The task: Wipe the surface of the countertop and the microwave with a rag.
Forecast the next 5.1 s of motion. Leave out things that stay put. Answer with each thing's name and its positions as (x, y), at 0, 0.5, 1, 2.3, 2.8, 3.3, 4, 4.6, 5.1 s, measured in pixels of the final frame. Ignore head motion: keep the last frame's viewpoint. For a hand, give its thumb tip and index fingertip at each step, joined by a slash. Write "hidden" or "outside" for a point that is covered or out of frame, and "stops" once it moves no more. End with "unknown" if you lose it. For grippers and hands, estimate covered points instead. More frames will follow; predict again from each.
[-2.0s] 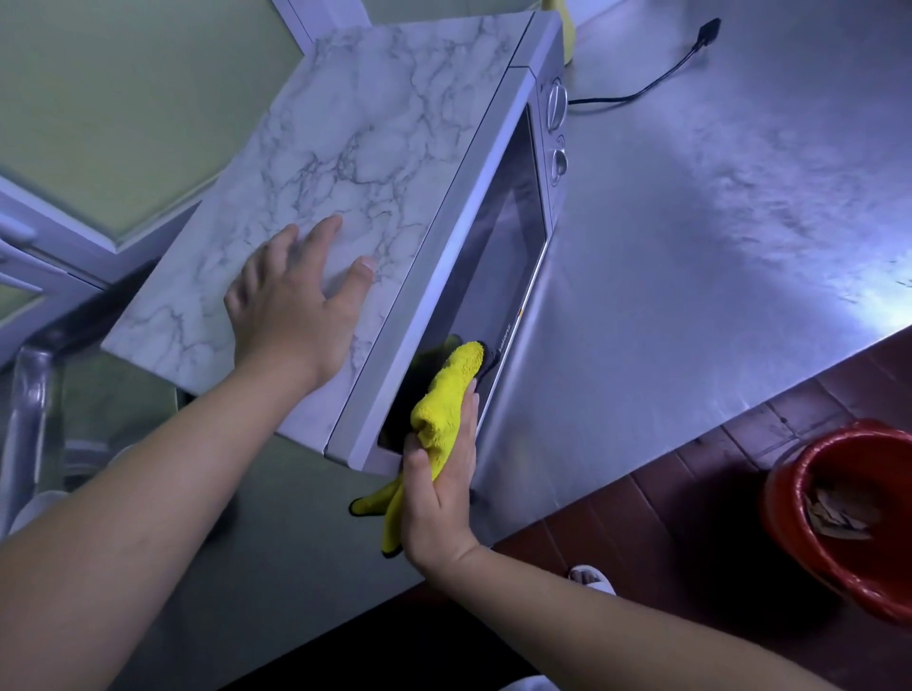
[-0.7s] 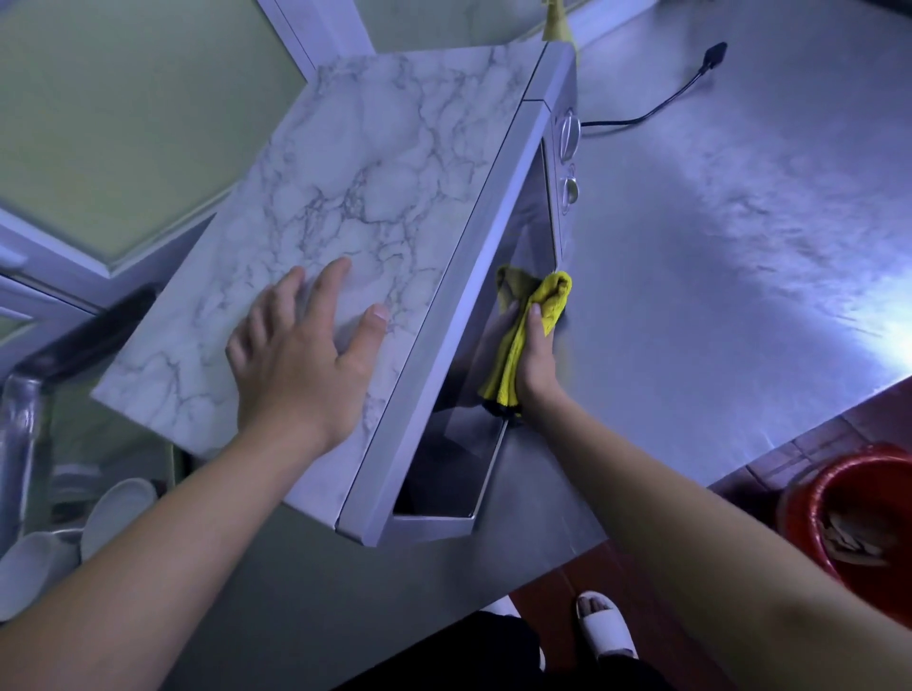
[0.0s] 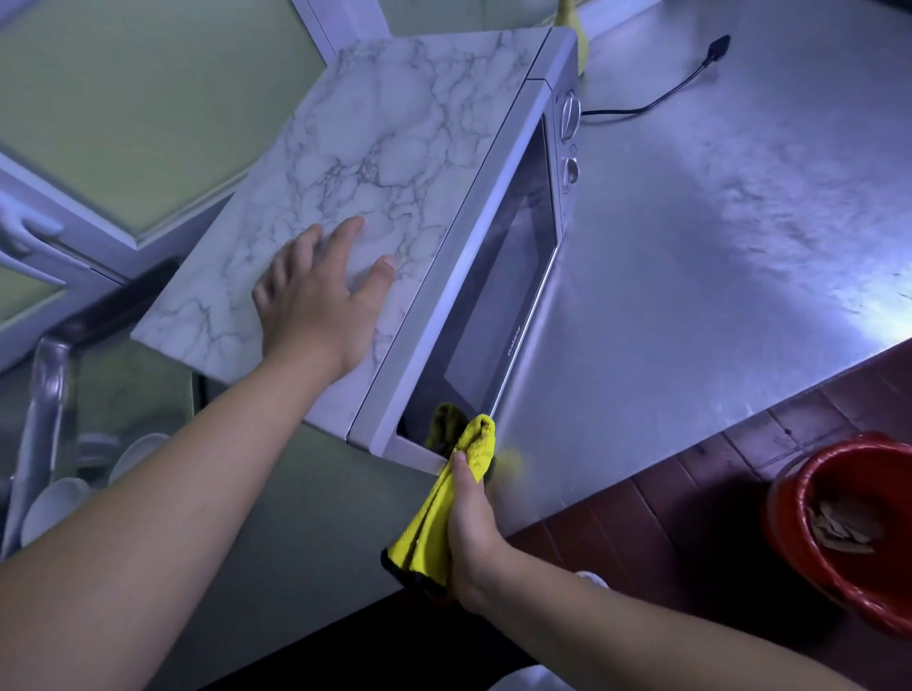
yellow rag with black trim: (435, 513) (521, 499) (583, 449) (544, 257) (448, 473) (676, 436) (766, 321) (721, 327) (750, 326)
left hand: (386, 259)/(357, 219) (385, 258)/(358, 220) (383, 257)/(358, 220) (383, 260)/(356, 218) (381, 256)/(356, 219) (382, 254)/(353, 218) (382, 254)/(352, 216) (375, 269)/(356, 233) (649, 310)/(668, 301)
right hand: (454, 453)/(456, 456) (552, 427)/(497, 446) (609, 395)/(567, 403) (544, 220)/(541, 234) (457, 429)/(445, 445) (699, 396)/(653, 413) (668, 356)/(695, 324) (653, 341)/(652, 355) (736, 305)/(753, 271)

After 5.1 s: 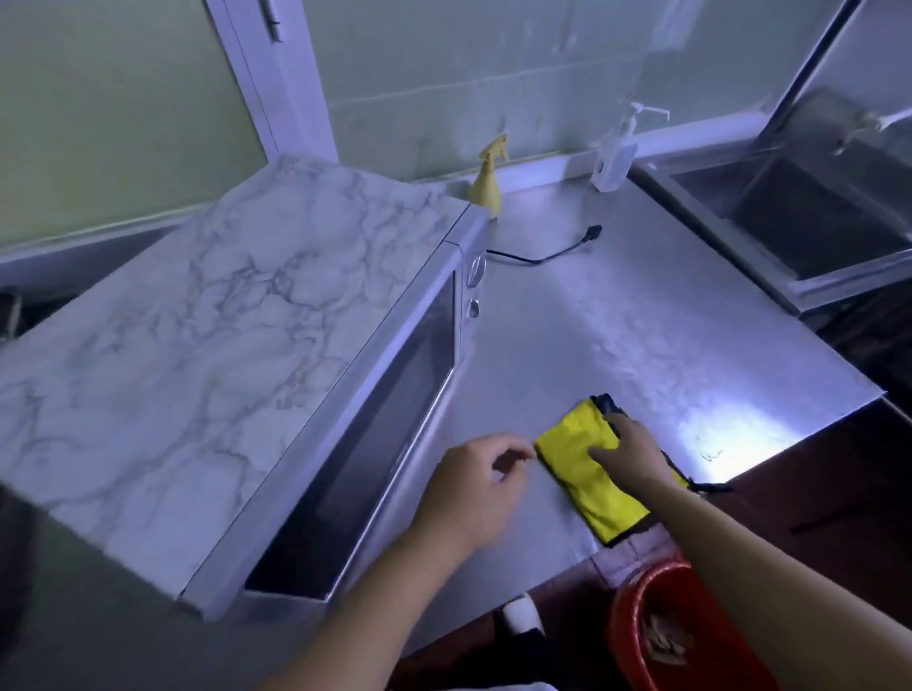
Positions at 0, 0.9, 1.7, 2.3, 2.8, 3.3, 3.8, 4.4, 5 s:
yellow rag with black trim: (598, 470) (630, 450) (630, 450) (630, 450) (598, 461) (648, 530) (636, 614) (662, 634) (598, 566)
microwave with marble-patterned top: (242, 378) (266, 370) (230, 392) (263, 408) (251, 410) stops
left hand: (518, 465)/(535, 458) (495, 231)/(501, 216) (476, 235)/(475, 238) (518, 315)/(522, 318) (519, 315)/(522, 316) (622, 510)/(640, 494) (613, 592)/(622, 554) (587, 551)/(628, 519) (613, 524)/(605, 496)
right hand: (590, 449)/(604, 420) (505, 216)/(480, 239) (500, 268)/(504, 288) (576, 396)/(565, 397) (596, 459)/(635, 453) (642, 523)/(656, 513) (679, 620)/(693, 591) (777, 617)/(765, 631) (540, 595)/(597, 495)

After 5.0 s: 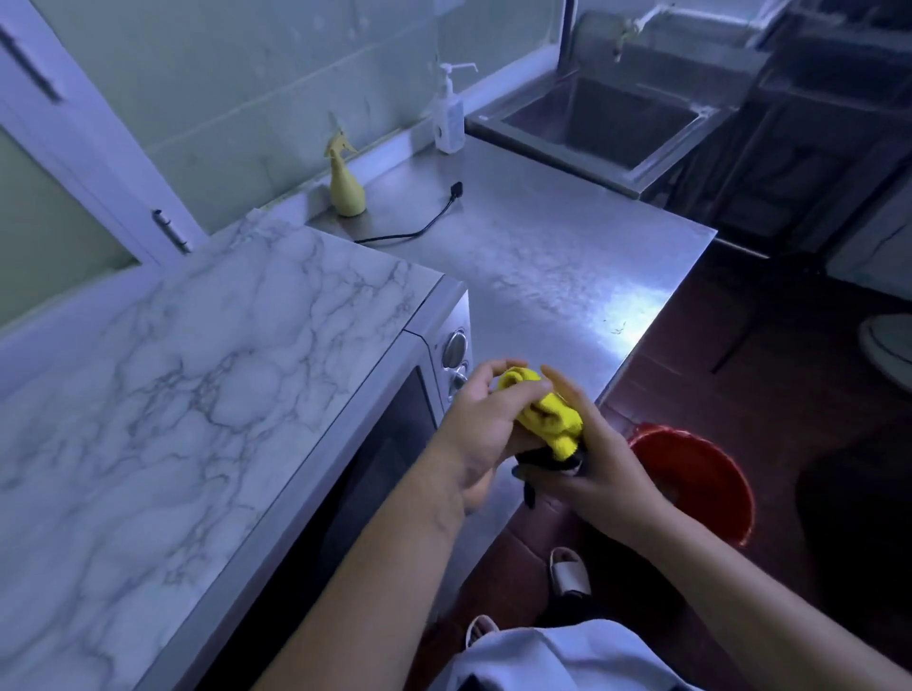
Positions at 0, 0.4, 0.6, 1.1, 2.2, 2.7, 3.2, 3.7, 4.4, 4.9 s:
yellow rag with black trim: (549, 420) (539, 427) (538, 428) (477, 381) (447, 422) (416, 377) (449, 437) (478, 327) (477, 406) (523, 440)
left hand: (547, 385)/(536, 372) (428, 293)/(426, 271) (411, 288)/(392, 263) (404, 279)/(390, 257) (399, 273)/(394, 259) stops
right hand: (521, 473)/(531, 375) (555, 438)/(549, 419) (558, 403)/(535, 394) (491, 398)/(491, 350) (477, 451)/(454, 398) (432, 382)/(445, 337) (471, 457)/(462, 409) (503, 350)/(502, 290) (500, 415)/(481, 385) (545, 404)/(530, 385)

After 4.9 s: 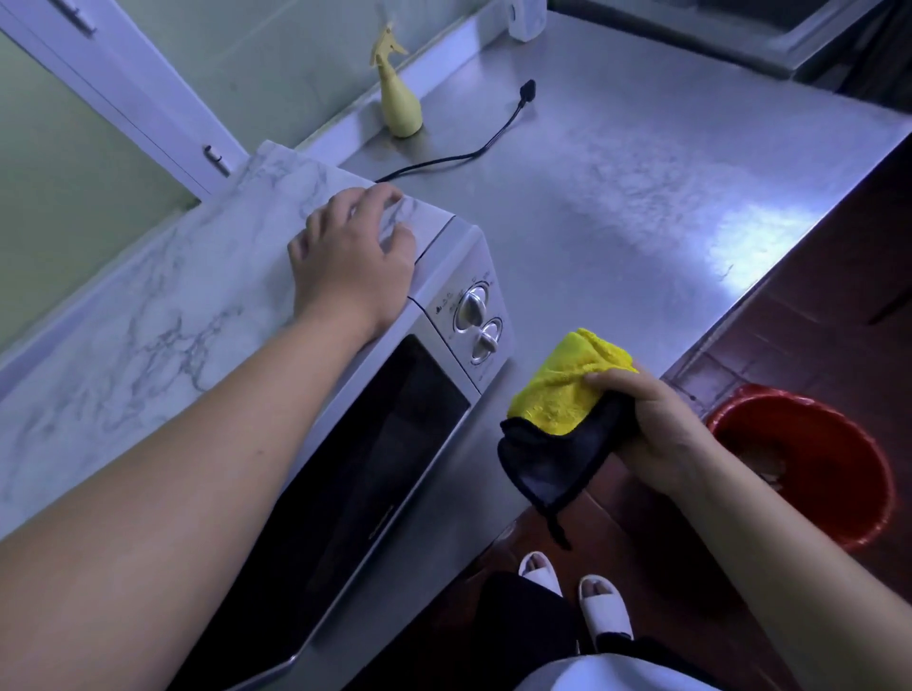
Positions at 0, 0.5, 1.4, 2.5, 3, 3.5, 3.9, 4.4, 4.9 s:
yellow rag with black trim: (563, 413) (498, 280) (540, 416) (550, 359) (480, 266) (520, 370) (481, 264) (522, 362) (453, 307)
right hand: (580, 383)/(569, 354) (501, 309)/(500, 261) (535, 388)/(541, 367) (556, 336)/(557, 316) (485, 295)/(482, 257) (527, 371)/(519, 344) (502, 303)/(480, 249) (511, 398)/(498, 373) (466, 320)/(460, 280)

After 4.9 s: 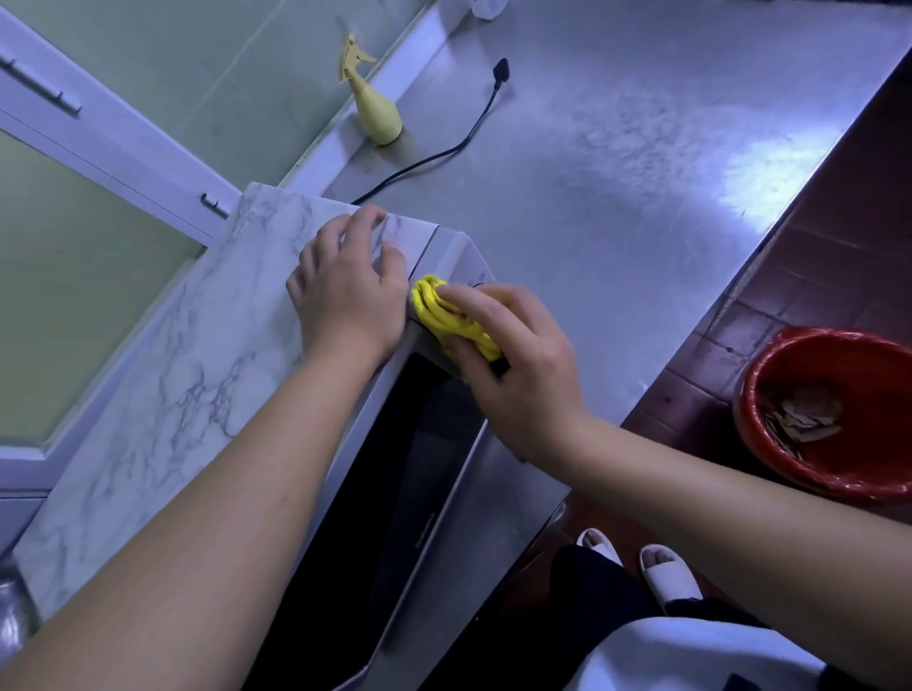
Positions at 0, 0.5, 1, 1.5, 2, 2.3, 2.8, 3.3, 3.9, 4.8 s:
yellow rag with black trim: (450, 319) (500, 363) (547, 361) (475, 263) (537, 347) (489, 269) (525, 346) (514, 405) (532, 392) (531, 412)
right hand: (466, 329)/(453, 292) (518, 389)/(494, 358) (559, 339)/(544, 310) (489, 286)/(467, 256) (545, 369)/(526, 348) (510, 275)/(477, 239) (535, 357)/(515, 335) (523, 431)/(494, 424) (549, 391)/(526, 369) (514, 402)/(477, 383)

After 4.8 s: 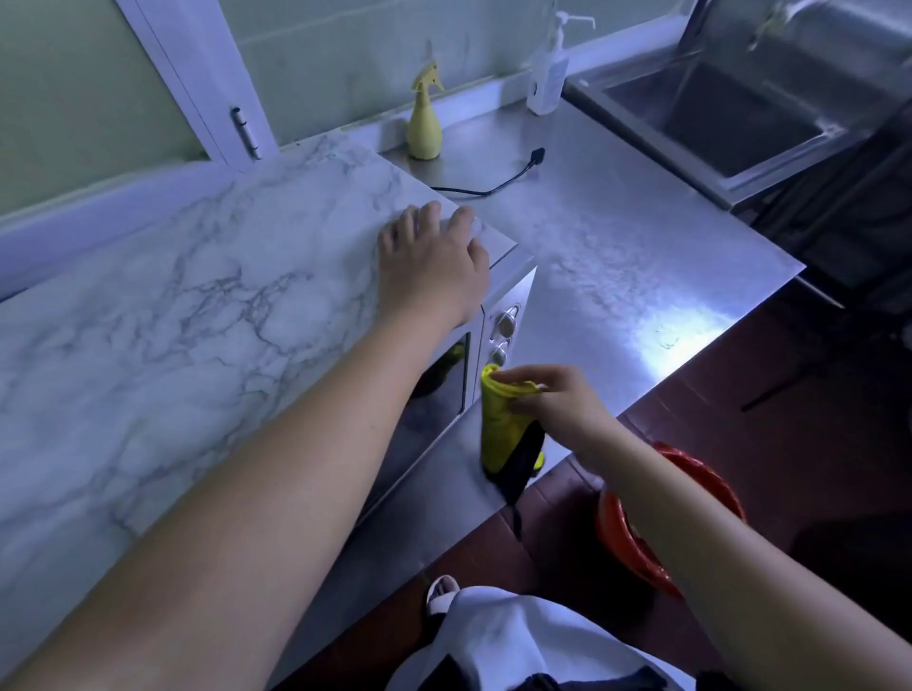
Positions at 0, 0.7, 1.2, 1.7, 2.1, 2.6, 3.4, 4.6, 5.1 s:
yellow rag with black trim: (509, 425) (585, 348) (577, 353) (577, 353) (577, 353) (577, 353) (577, 353) (581, 352) (546, 443)
microwave with marble-patterned top: (242, 378) (242, 378) (242, 378) (292, 356) (274, 343) (252, 317) (279, 332) (270, 326) (270, 326)
left hand: (466, 242)/(459, 213) (470, 242)/(461, 213) (376, 340)/(361, 314) (227, 445)/(82, 622) (179, 403)/(24, 501) (70, 309)/outside (56, 254)/(43, 241) (315, 369)/(291, 323) (350, 411)/(369, 392)
right hand: (511, 408)/(492, 381) (555, 388)/(546, 378) (366, 202)/(344, 181) (260, 160)/(290, 179) (299, 164)/(297, 171) (369, 196)/(385, 176) (371, 296)/(397, 258) (574, 393)/(562, 364) (569, 447)/(559, 427)

